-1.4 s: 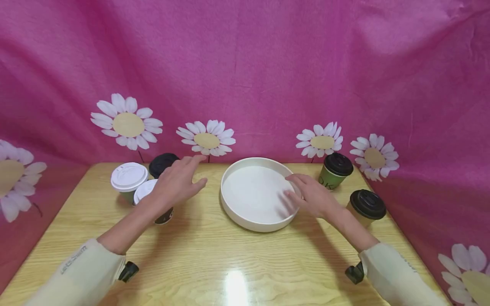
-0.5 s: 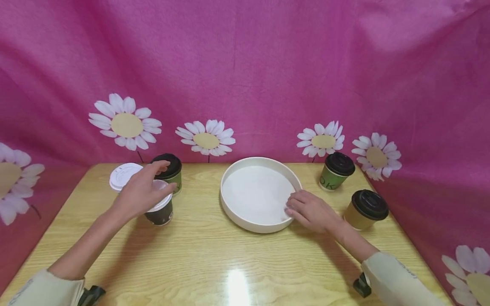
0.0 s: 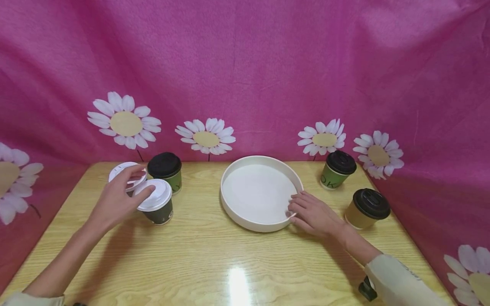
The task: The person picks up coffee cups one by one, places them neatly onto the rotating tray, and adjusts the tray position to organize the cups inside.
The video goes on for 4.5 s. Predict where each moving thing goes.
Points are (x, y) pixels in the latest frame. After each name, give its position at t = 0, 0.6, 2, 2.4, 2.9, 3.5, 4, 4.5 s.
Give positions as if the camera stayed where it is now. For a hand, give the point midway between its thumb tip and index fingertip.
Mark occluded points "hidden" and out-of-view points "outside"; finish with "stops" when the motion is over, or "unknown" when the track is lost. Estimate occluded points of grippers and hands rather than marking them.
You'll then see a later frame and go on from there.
black cup with white lid: (155, 201) (155, 201) (155, 201) (155, 201) (165, 197) (220, 176) (244, 184) (242, 190)
left hand: (158, 177) (143, 196) (154, 203) (159, 200) (169, 194) (223, 175) (246, 182) (243, 189)

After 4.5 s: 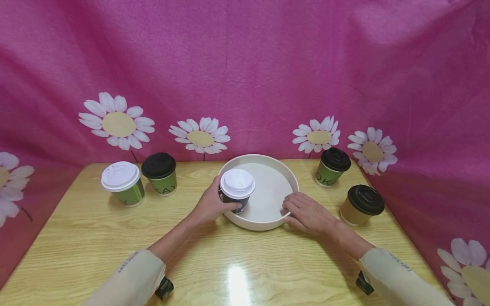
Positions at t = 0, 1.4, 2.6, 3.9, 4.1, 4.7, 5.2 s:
green cup with black lid: (161, 173) (161, 173) (160, 173) (163, 177) (164, 178) (175, 185) (177, 187)
left hand: (238, 188) (210, 190) (168, 182) (170, 174) (172, 177) (180, 183) (183, 184)
right hand: (285, 212) (285, 212) (280, 215) (273, 218) (272, 218) stops

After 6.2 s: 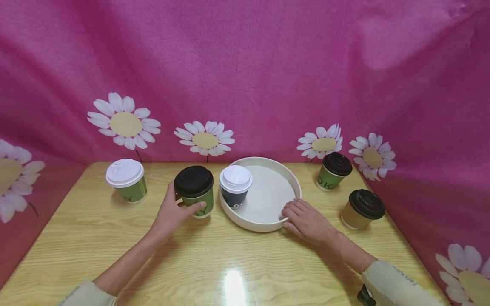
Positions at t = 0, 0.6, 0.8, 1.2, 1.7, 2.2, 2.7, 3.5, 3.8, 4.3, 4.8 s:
green cup with black lid: (195, 190) (226, 197) (235, 198) (249, 199) (254, 198) (257, 195) (258, 198) stops
left hand: (201, 188) (229, 195) (237, 196) (251, 196) (256, 196) (260, 195) (261, 198) (261, 201) (260, 201) (257, 202) (252, 203)

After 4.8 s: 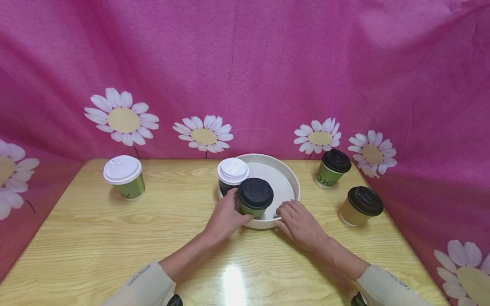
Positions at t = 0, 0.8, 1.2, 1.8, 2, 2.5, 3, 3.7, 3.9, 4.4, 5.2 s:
black cup with white lid: (233, 177) (232, 176) (233, 175) (233, 172) (233, 172) (234, 169) (234, 169) (234, 169) (233, 170) (234, 168) (235, 164)
green cup with black lid: (255, 198) (255, 198) (254, 197) (249, 195) (248, 195) (246, 193) (245, 193) (245, 193) (245, 193) (243, 192) (240, 191)
left hand: (250, 200) (265, 199) (268, 199) (262, 196) (260, 195) (256, 194) (255, 194) (255, 194) (256, 194) (254, 193) (168, 158)
right hand: (277, 216) (277, 215) (276, 216) (272, 216) (270, 216) (267, 217) (276, 209) (289, 208) (289, 208) (288, 210) (283, 213)

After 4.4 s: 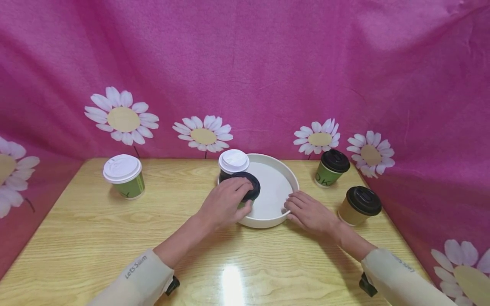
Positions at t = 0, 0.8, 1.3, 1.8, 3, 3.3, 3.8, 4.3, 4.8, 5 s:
black cup with white lid: (234, 167) (235, 164) (236, 163) (236, 162) (238, 161) stops
green cup with black lid: (243, 192) (240, 190) (240, 188) (239, 188) (238, 186) (238, 185) (239, 184) (239, 184) (234, 185) (234, 185)
green cup with white lid: (125, 177) (125, 177) (125, 177) (125, 177) (126, 177) (127, 176) (135, 176) (155, 174) (180, 180) (187, 183)
left hand: (253, 192) (169, 158) (135, 163) (123, 171) (130, 175) (131, 174) (138, 173) (156, 171) (181, 178) (189, 181)
right hand: (287, 209) (283, 213) (282, 214) (281, 214) (279, 216) (278, 216) stops

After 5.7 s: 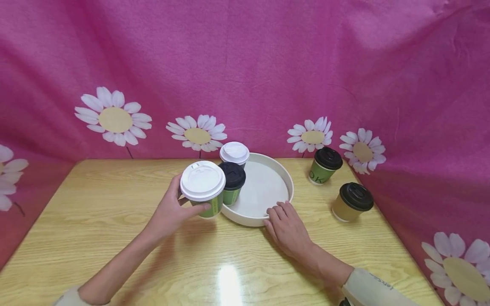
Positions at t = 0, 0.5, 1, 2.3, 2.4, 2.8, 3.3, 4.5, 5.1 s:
green cup with white lid: (204, 189) (229, 194) (247, 195) (262, 194) (262, 194) (262, 192) (260, 192) (260, 197) (258, 197)
left hand: (206, 187) (229, 191) (248, 192) (261, 191) (261, 191) (261, 190) (260, 190) (259, 194) (259, 195)

